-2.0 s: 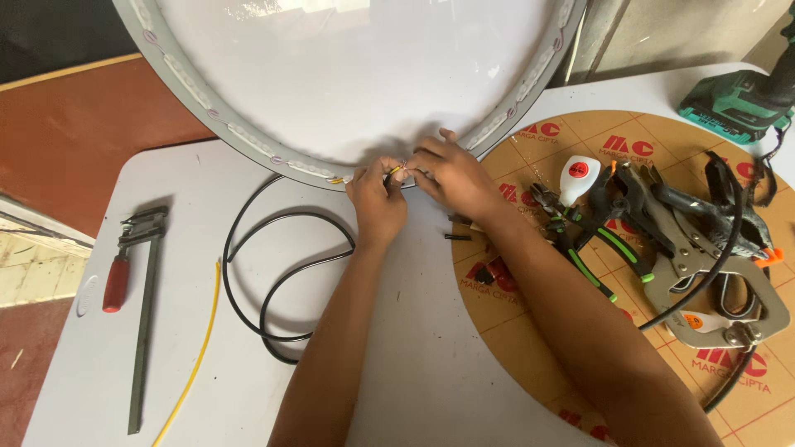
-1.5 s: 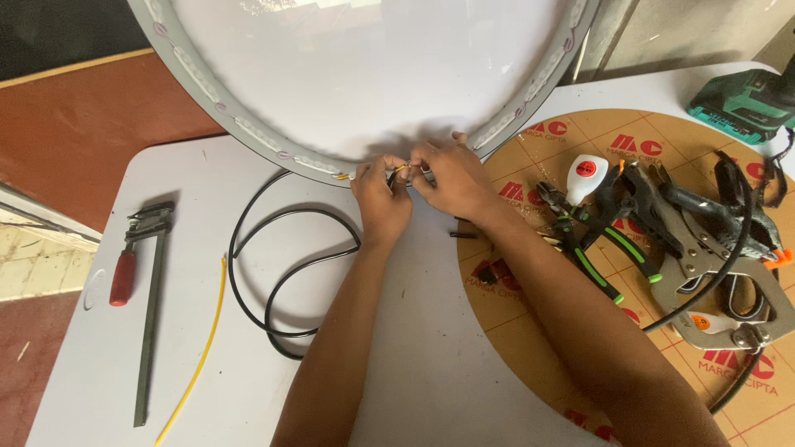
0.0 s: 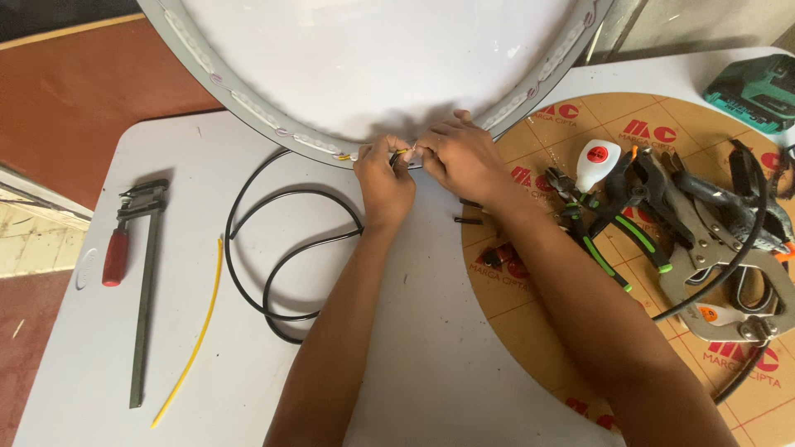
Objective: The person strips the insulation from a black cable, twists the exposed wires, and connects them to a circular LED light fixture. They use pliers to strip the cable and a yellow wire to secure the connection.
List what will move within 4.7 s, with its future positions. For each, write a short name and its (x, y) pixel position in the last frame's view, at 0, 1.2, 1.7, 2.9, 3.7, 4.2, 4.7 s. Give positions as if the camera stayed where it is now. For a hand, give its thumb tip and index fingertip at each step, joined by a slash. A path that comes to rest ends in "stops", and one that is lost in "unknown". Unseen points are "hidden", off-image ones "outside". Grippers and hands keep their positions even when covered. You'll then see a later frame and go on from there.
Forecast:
circular LED light fixture: (375, 52) (371, 46) (371, 43) (369, 45) (367, 41) (361, 41) (361, 39)
right hand: (418, 150)/(426, 155) (414, 149)/(422, 151) (420, 150)/(419, 144) (411, 148)/(416, 151) (422, 147)/(408, 132) (421, 147)/(417, 140) (423, 151)/(421, 146)

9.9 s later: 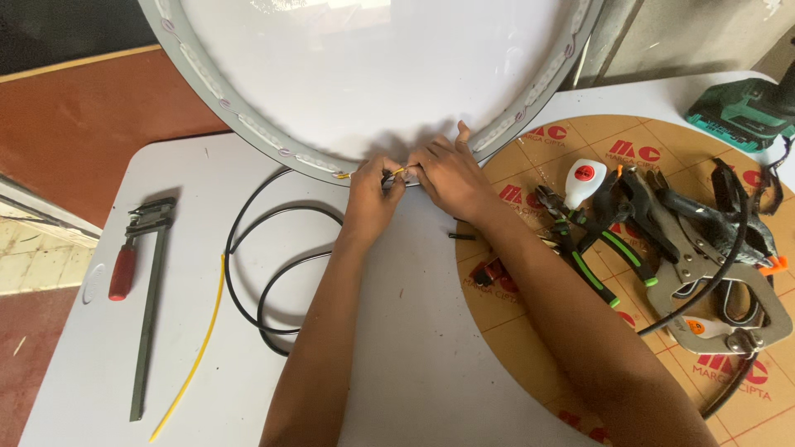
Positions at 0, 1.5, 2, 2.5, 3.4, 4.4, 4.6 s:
circular LED light fixture: (371, 63) (378, 62) (377, 63) (383, 66) (393, 67) stops

